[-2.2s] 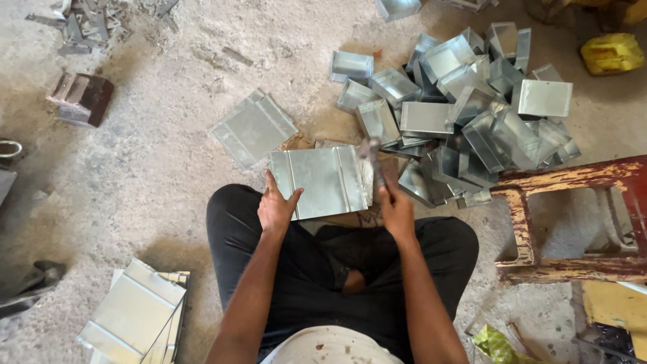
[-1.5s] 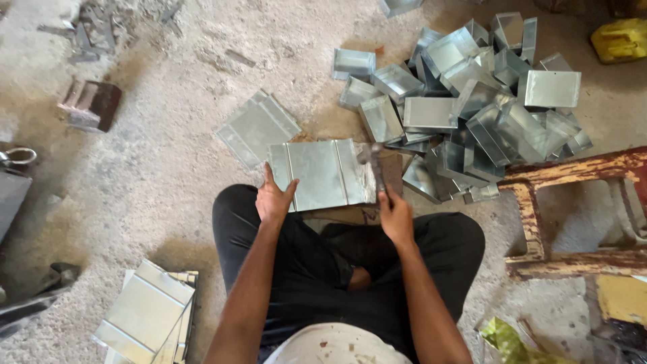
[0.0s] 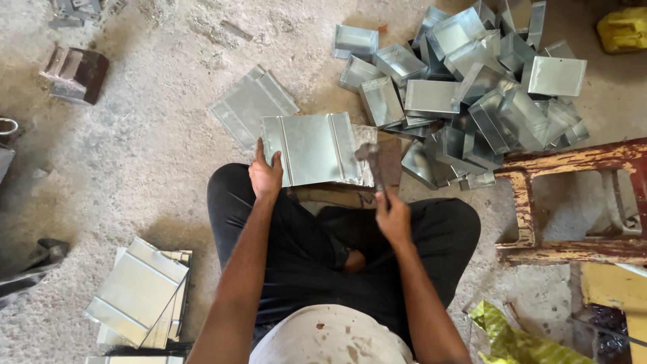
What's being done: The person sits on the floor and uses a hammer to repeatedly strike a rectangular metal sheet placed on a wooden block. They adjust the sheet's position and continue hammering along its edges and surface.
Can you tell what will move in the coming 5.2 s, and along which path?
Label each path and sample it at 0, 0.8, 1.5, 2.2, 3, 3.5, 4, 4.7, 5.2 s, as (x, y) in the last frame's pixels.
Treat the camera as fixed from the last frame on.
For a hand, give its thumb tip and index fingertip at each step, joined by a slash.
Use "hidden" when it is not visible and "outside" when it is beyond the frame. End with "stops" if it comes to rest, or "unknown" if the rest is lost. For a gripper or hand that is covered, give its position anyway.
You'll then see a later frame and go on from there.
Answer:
ball-peen hammer: (376, 174) (369, 178) (367, 182) (362, 192) (389, 181) (434, 220) (578, 268) (567, 263) (422, 156)
left hand: (279, 153)/(257, 138) (285, 156)/(256, 139) (298, 157)/(264, 153) (300, 152)/(266, 146) (295, 150)/(264, 145) stops
right hand: (382, 191)/(387, 180) (373, 198)/(378, 187) (370, 205)/(363, 216) (366, 217)/(362, 231) (392, 211)/(384, 224) (409, 235)/(398, 220) (506, 264)/(479, 228) (481, 253)/(457, 224) (415, 203)/(406, 219)

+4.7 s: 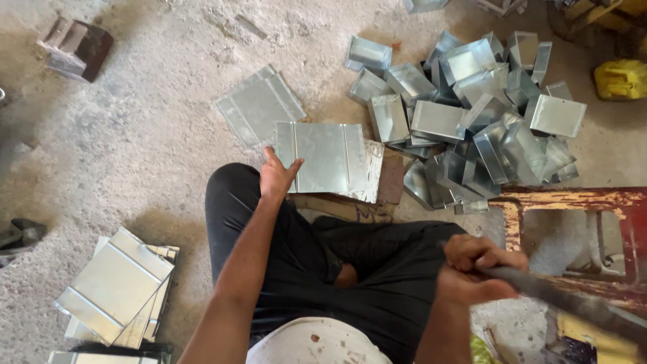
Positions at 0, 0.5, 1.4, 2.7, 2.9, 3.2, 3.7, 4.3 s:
ball-peen hammer: (576, 301) (442, 183) (563, 319) (593, 280) (430, 229) (418, 172) (363, 197) (401, 203)
ribbed rectangular metal sheet: (320, 158) (321, 157) (321, 161) (323, 171) (330, 171) (323, 166) (320, 170) (325, 172)
left hand: (302, 161)/(268, 150) (304, 160)/(271, 149) (304, 166)/(269, 156) (305, 173)/(270, 160) (308, 169)/(273, 154) (303, 170)/(271, 159) (303, 174)/(271, 160) (304, 175)/(274, 163)
right hand: (497, 283)/(471, 252) (431, 226)/(417, 240) (495, 292)/(464, 260) (520, 277)/(483, 246) (396, 237)/(390, 235) (416, 220)/(401, 232) (373, 221)/(370, 228) (395, 232)/(390, 229)

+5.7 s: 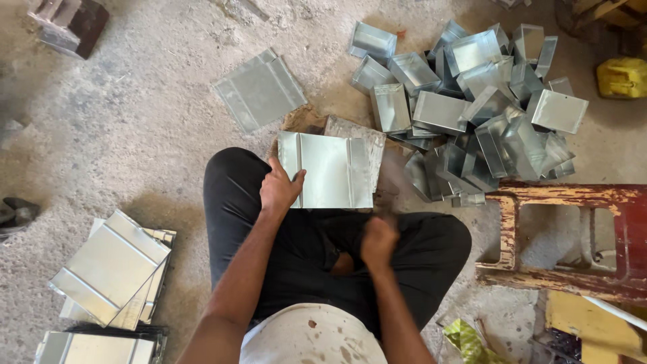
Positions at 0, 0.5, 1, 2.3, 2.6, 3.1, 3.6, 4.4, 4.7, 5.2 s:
ball-peen hammer: (387, 197) (594, 300) (453, 157) (395, 155) (594, 278) (465, 133) (371, 175) (403, 144) (584, 276) (416, 138)
left hand: (304, 173)/(274, 166) (303, 173)/(273, 166) (304, 173)/(273, 165) (302, 175)/(270, 156) (303, 174)/(270, 153) (304, 175)/(275, 165) stops
right hand: (379, 221)/(384, 222) (511, 270)/(490, 238) (437, 207)/(421, 218) (389, 196)/(388, 200) (517, 251)/(499, 227) (454, 197)/(432, 200) (371, 200)/(374, 204) (404, 194)/(393, 202) (513, 258)/(500, 225) (413, 190)/(398, 195)

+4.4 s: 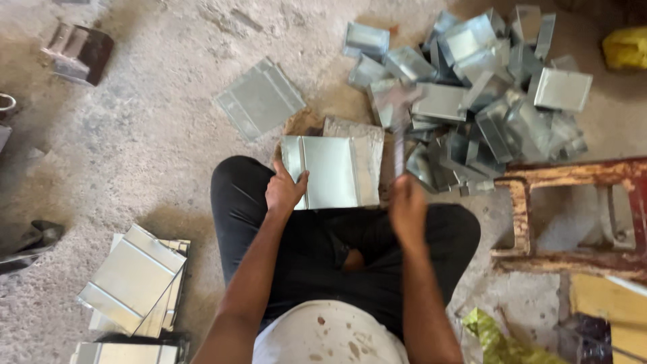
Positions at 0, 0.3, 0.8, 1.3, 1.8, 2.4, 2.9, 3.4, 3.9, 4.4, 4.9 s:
ball-peen hammer: (399, 136) (585, 252) (411, 129) (364, 168) (402, 189) (380, 209) (381, 223) (397, 210) (415, 195) (414, 199) (374, 189)
ribbed rectangular metal sheet: (329, 173) (326, 174) (326, 177) (325, 178) (321, 155) (346, 140) (347, 144) (350, 157) (341, 146) (342, 161) (332, 162)
left hand: (308, 177)/(277, 166) (306, 177)/(276, 167) (307, 178)/(278, 169) (306, 178)/(276, 169) (289, 163)/(278, 165) (327, 156)/(315, 145) (360, 170)/(349, 147) (378, 172)/(379, 149) (370, 154)/(358, 129) (342, 162)/(329, 138) (300, 150)/(286, 147)
right hand: (405, 185)/(395, 194) (510, 239)/(498, 207) (412, 181)/(399, 187) (367, 191)/(372, 194) (393, 206)/(393, 216) (380, 213)/(378, 221) (380, 213)/(383, 222) (384, 194)/(386, 201) (393, 204)/(395, 210) (394, 215)/(391, 213) (372, 214)/(377, 205)

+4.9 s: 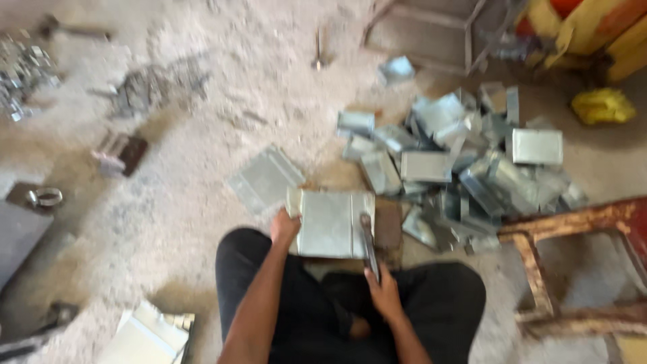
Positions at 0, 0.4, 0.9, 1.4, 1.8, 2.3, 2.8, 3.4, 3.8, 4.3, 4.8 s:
ball-peen hammer: (369, 246) (366, 252) (366, 250) (551, 290) (363, 245) (532, 321) (527, 250) (490, 191) (369, 235) (556, 309) (475, 181)
ribbed rectangular metal sheet: (330, 223) (325, 213) (318, 205) (319, 205) (320, 203) (321, 206) (324, 203) (326, 205) (324, 203) (327, 207) (323, 204)
left hand: (298, 214)/(286, 212) (297, 215)/(280, 202) (291, 212)/(280, 202) (291, 215)/(276, 202) (294, 209)/(276, 196) (294, 215)/(280, 203) stops
right hand: (368, 270)/(374, 262) (370, 276)/(368, 276) (367, 271)/(364, 281) (496, 269)/(509, 276) (373, 260)/(370, 272) (482, 309)/(467, 275) (508, 273)/(472, 267) (471, 221)/(466, 239) (374, 256)/(374, 258) (536, 317)/(505, 279) (444, 236)/(431, 234)

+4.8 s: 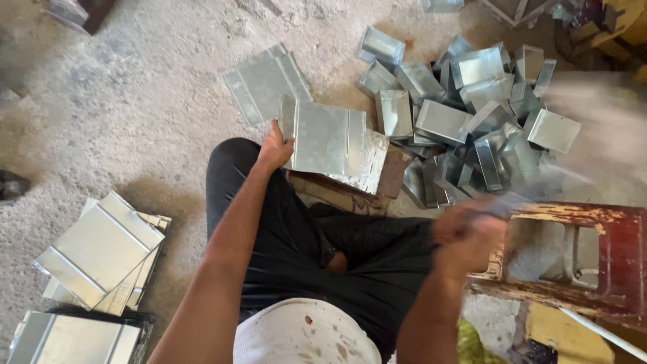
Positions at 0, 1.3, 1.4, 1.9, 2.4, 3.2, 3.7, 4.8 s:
ball-peen hammer: (541, 177) (395, 163) (498, 179) (370, 186) (531, 327) (386, 201) (580, 311) (389, 173)
ribbed rectangular metal sheet: (323, 138) (318, 151) (320, 152) (317, 155) (319, 154) (324, 154) (324, 156) (323, 164)
left hand: (292, 140)/(275, 122) (287, 151)/(268, 130) (289, 152)/(270, 131) (288, 153)/(270, 135) (288, 157)/(269, 136) (292, 156)/(277, 138) stops
right hand: (483, 223)/(463, 214) (394, 206)/(382, 218) (456, 212)/(433, 231) (366, 215)/(363, 224) (443, 268)/(428, 251) (369, 228)/(366, 232) (545, 306)/(516, 264) (386, 214)/(377, 223)

